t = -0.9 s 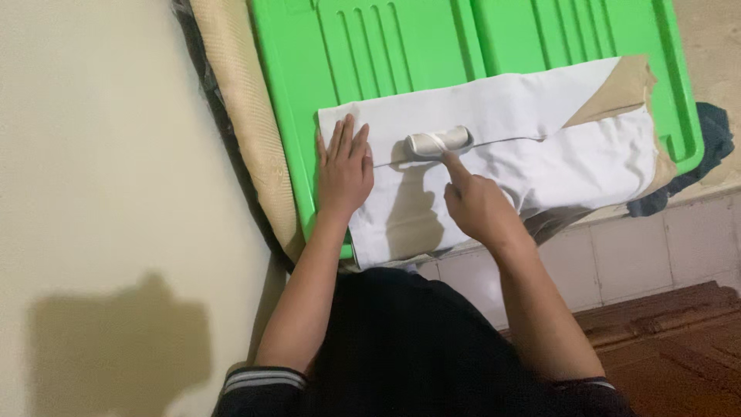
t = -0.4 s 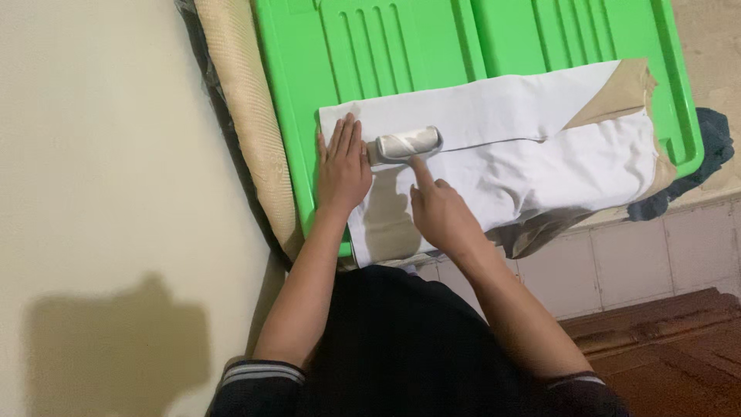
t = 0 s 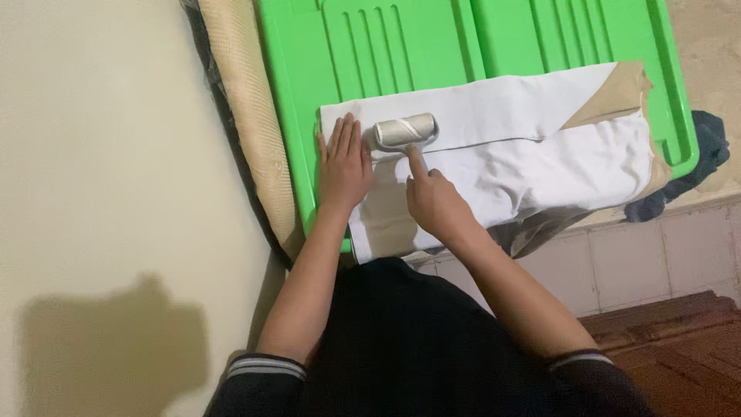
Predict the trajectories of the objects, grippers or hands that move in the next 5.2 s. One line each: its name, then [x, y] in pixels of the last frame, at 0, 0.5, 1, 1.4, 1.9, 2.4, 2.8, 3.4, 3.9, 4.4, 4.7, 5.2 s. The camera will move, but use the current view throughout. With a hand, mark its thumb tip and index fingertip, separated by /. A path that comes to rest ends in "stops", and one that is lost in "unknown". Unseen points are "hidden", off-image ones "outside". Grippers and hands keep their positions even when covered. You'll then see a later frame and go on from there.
lint roller with gray handle: [406, 134] [398, 112] [396, 104] [401, 120] [401, 130] [404, 146] [383, 148] [374, 102] [374, 106] [349, 101] [351, 105] [360, 134]
left hand: [365, 151]/[355, 123] [358, 157]/[353, 132] [353, 161]/[357, 134] [355, 158]/[355, 138] [353, 159]/[354, 137] [332, 145]/[336, 132] [334, 144]/[330, 132] [339, 149]/[333, 130] [340, 146]/[330, 130] [309, 134]/[314, 128] [304, 130]/[303, 115] [304, 129]/[315, 116]
right hand: [409, 183]/[414, 144] [402, 158]/[402, 120] [399, 143]/[400, 106] [407, 159]/[401, 127] [399, 176]/[402, 135] [408, 193]/[409, 156] [385, 195]/[384, 156] [372, 145]/[374, 108] [375, 145]/[372, 110] [354, 141]/[348, 105] [357, 145]/[349, 110] [369, 176]/[361, 144]

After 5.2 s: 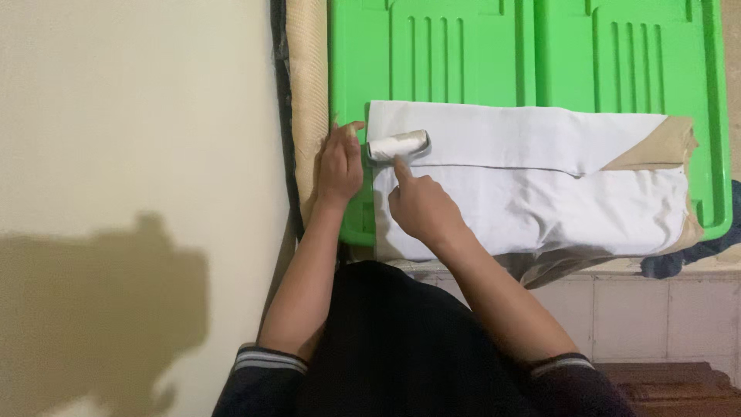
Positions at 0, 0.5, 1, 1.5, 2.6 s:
lint roller with gray handle: [398, 149] [391, 155] [404, 170] [453, 168] [432, 168]
left hand: [350, 135]/[361, 124] [349, 134]/[371, 136] [357, 134]/[373, 137] [375, 143]/[374, 139] [397, 122]/[389, 103]
right hand: [402, 194]/[399, 161] [389, 205]/[393, 165] [417, 220]/[415, 181] [464, 216]/[479, 188] [654, 132]/[654, 106]

